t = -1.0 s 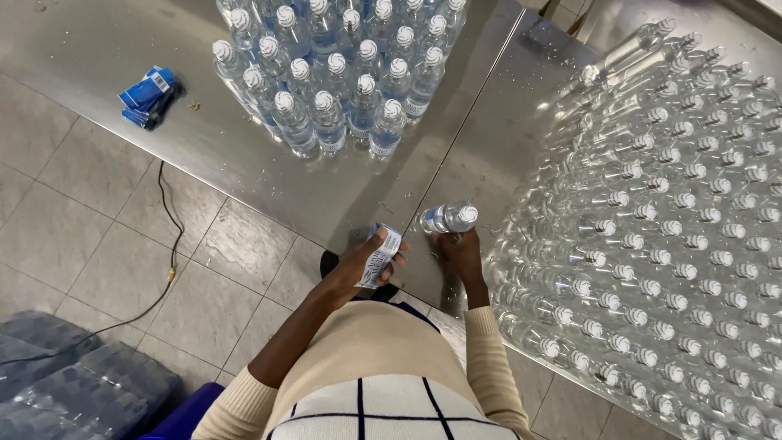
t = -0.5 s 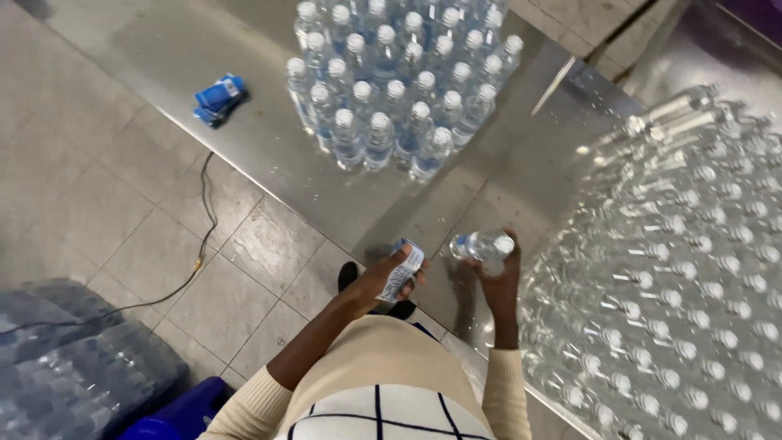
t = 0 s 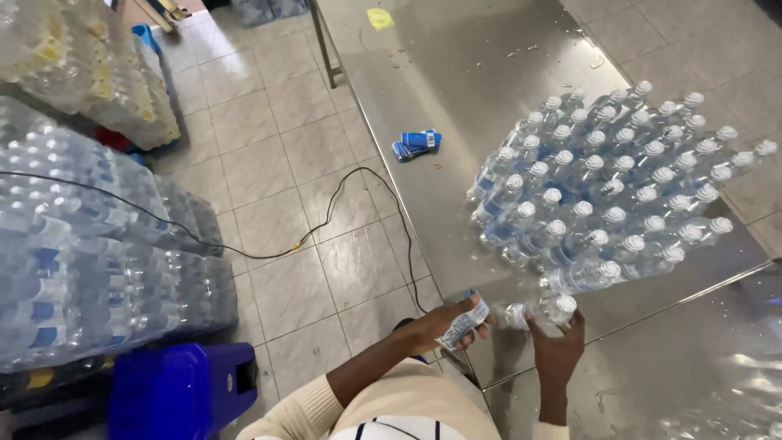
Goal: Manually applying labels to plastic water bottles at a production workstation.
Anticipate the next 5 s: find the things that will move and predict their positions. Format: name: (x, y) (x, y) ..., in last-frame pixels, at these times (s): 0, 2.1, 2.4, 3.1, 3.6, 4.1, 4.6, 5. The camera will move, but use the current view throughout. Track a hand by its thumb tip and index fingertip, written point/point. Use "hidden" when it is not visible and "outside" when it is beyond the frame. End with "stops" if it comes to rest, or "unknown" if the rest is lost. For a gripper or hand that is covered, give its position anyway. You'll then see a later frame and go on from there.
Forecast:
stack of blue and white labels: (464, 323) (492, 322) (504, 334) (529, 384) (533, 414) (532, 415) (526, 381) (525, 377)
clear water bottle with white cap: (538, 313) (549, 263) stops
blue and white sleeve label: hidden hidden hidden hidden hidden (579, 430) outside (639, 435)
left hand: (476, 298)/(494, 323) (505, 296)/(518, 326) (524, 310)/(530, 344) (557, 362)/(556, 399) (572, 406)/(558, 408) (566, 405)/outside (553, 366)/(545, 401) (553, 359)/(546, 393)

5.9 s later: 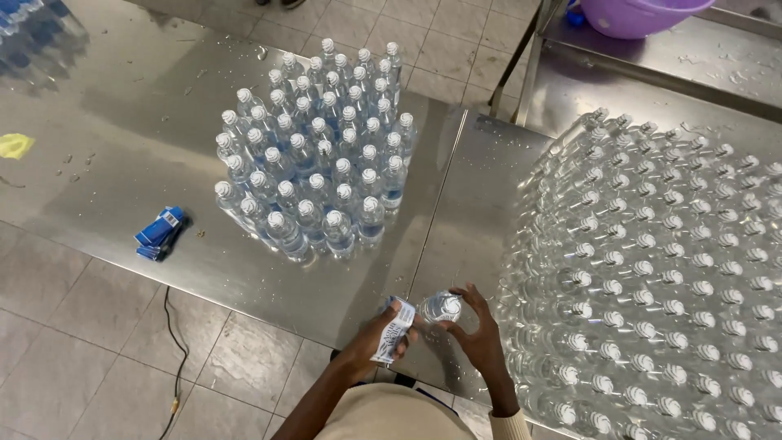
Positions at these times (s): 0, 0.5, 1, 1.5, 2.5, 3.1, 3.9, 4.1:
stack of blue and white labels: (395, 330) (388, 334) (378, 335) (344, 332) (378, 337) (402, 351) (413, 374) (415, 366)
clear water bottle with white cap: (440, 308) (437, 308) (436, 309) (432, 287) (394, 210) stops
clear water bottle with white cap: hidden hidden hidden hidden hidden (476, 355) (445, 315) (445, 315)
blue and white sleeve label: (444, 307) (436, 308) (426, 311) (421, 293) (393, 219) stops
left hand: (396, 303)/(420, 321) (387, 305)/(413, 323) (376, 307)/(400, 323) (334, 304)/(367, 316) (381, 308)/(407, 329) (409, 322)/(429, 350) (430, 341)/(443, 375) (428, 336)/(444, 372)
right hand: (441, 324)/(469, 282) (429, 325)/(462, 291) (421, 328)/(443, 300) (424, 300)/(449, 265) (595, 326)/(610, 334) (477, 352)/(492, 355) (430, 367)/(439, 352) (439, 358)/(446, 344)

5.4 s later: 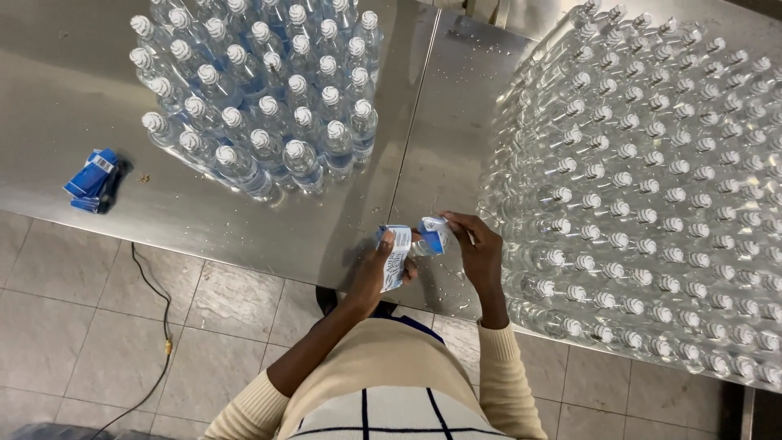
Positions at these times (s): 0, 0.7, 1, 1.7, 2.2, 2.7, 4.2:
stack of blue and white labels: (395, 255) (398, 253) (403, 251) (353, 258) (344, 261) (334, 259) (333, 280)
clear water bottle with white cap: (424, 240) (430, 241) (435, 241) (419, 241) (423, 240) (419, 233) (331, 184)
blue and white sleeve label: (433, 235) (438, 239) (444, 237) (423, 240) (409, 244) (403, 237) hidden
left hand: (386, 233)/(419, 241) (396, 235)/(420, 240) (400, 232)/(424, 243) (343, 238)/(374, 239) (331, 240)/(361, 241) (320, 238)/(350, 241) (327, 251)/(360, 270)
right hand: (450, 223)/(447, 217) (457, 248)/(455, 232) (432, 265)/(456, 220) (412, 254)/(479, 210) (399, 253)/(431, 225) (394, 249)/(414, 231) (512, 275)/(527, 288)

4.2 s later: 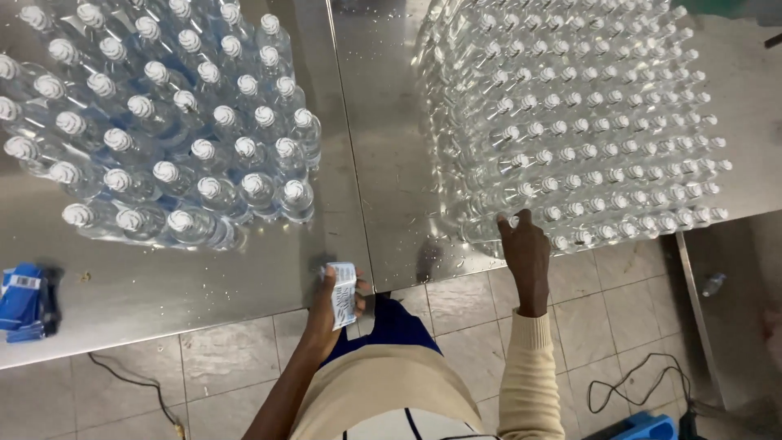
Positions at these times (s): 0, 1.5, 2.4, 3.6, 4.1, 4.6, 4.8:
stack of blue and white labels: (342, 293) (451, 288) (383, 261) (371, 265) (333, 296) (342, 294) (361, 281)
clear water bottle with white cap: (489, 230) (432, 230) (427, 224) (413, 225) (373, 193) (325, 188) (325, 188)
blue and white sleeve label: hidden (458, 270) (430, 223) (403, 232) (368, 202) (327, 197) (327, 197)
left hand: (326, 268)/(361, 272) (445, 259)/(469, 278) (373, 239)/(399, 238) (356, 245)/(382, 242) (306, 281)/(341, 268) (321, 274)/(350, 266) (343, 259)/(373, 257)
right hand: (498, 218)/(512, 223) (456, 257)/(457, 248) (447, 226)/(445, 213) (403, 244)/(406, 205) (361, 211)/(371, 171) (452, 161)/(458, 137) (519, 186)/(530, 196)

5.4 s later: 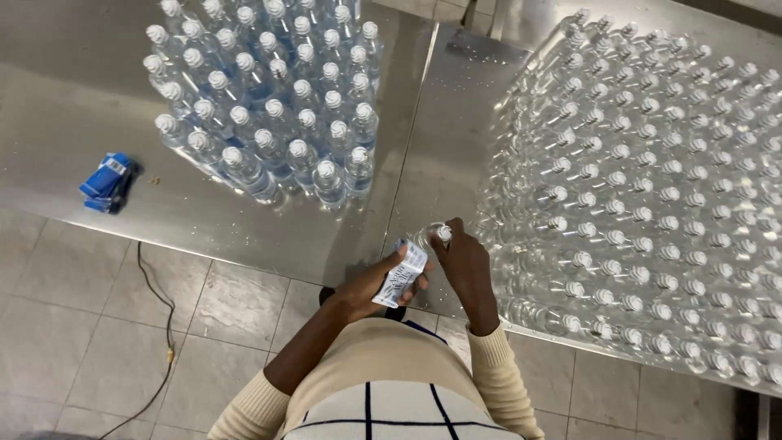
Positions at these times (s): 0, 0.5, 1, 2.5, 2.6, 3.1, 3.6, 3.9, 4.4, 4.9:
stack of blue and white labels: (401, 274) (398, 285) (400, 286) (397, 252) (400, 251) (387, 240) (356, 262) (344, 265) (336, 267) (330, 270)
blue and white sleeve label: hidden (409, 268) (412, 274) (437, 239) (438, 238) (436, 232) (427, 236) (425, 237) (417, 239) (411, 240)
left hand: (402, 245)/(428, 267) (406, 257)/(426, 279) (409, 258)/(424, 291) (394, 227)/(420, 237) (396, 227)/(423, 237) (379, 214)/(408, 223) (341, 239)/(374, 242) (328, 242)/(362, 242) (319, 244)/(354, 244) (312, 249)/(347, 247)
right hand: (429, 234)/(446, 231) (410, 276)/(416, 249) (420, 271)/(422, 250) (458, 240)/(460, 228) (454, 250)/(457, 234) (430, 249)/(454, 206) (422, 256)/(452, 210) (415, 251)/(440, 211) (408, 252)/(433, 216) (401, 252)/(413, 228)

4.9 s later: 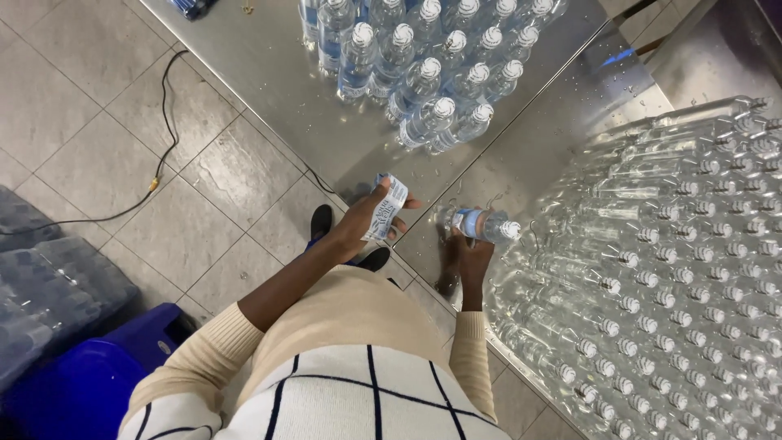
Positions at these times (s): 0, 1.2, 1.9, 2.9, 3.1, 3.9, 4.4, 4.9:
stack of blue and white labels: (386, 208) (322, 192) (378, 211) (448, 256) (451, 260) (445, 256) (462, 227) (467, 230)
clear water bottle with white cap: (480, 225) (373, 103) (392, 110) stops
blue and white sleeve label: (468, 221) (373, 115) (387, 120) stops
blue and white sleeve label: hidden hidden hidden hidden (473, 254) (481, 257) (501, 246) (506, 249)
left hand: (384, 179)/(411, 196) (312, 160)/(347, 177) (379, 179)/(403, 199) (466, 229)/(470, 260) (472, 238)/(474, 265) (469, 237)/(467, 266) (472, 206)/(479, 234) (471, 214)/(483, 232)
right hand: (449, 226)/(472, 210) (356, 117)/(393, 93) (458, 195)/(463, 180) (498, 238)/(515, 239) (473, 265)/(494, 244) (502, 259)/(506, 254) (527, 245)/(530, 241) (533, 256)/(536, 251)

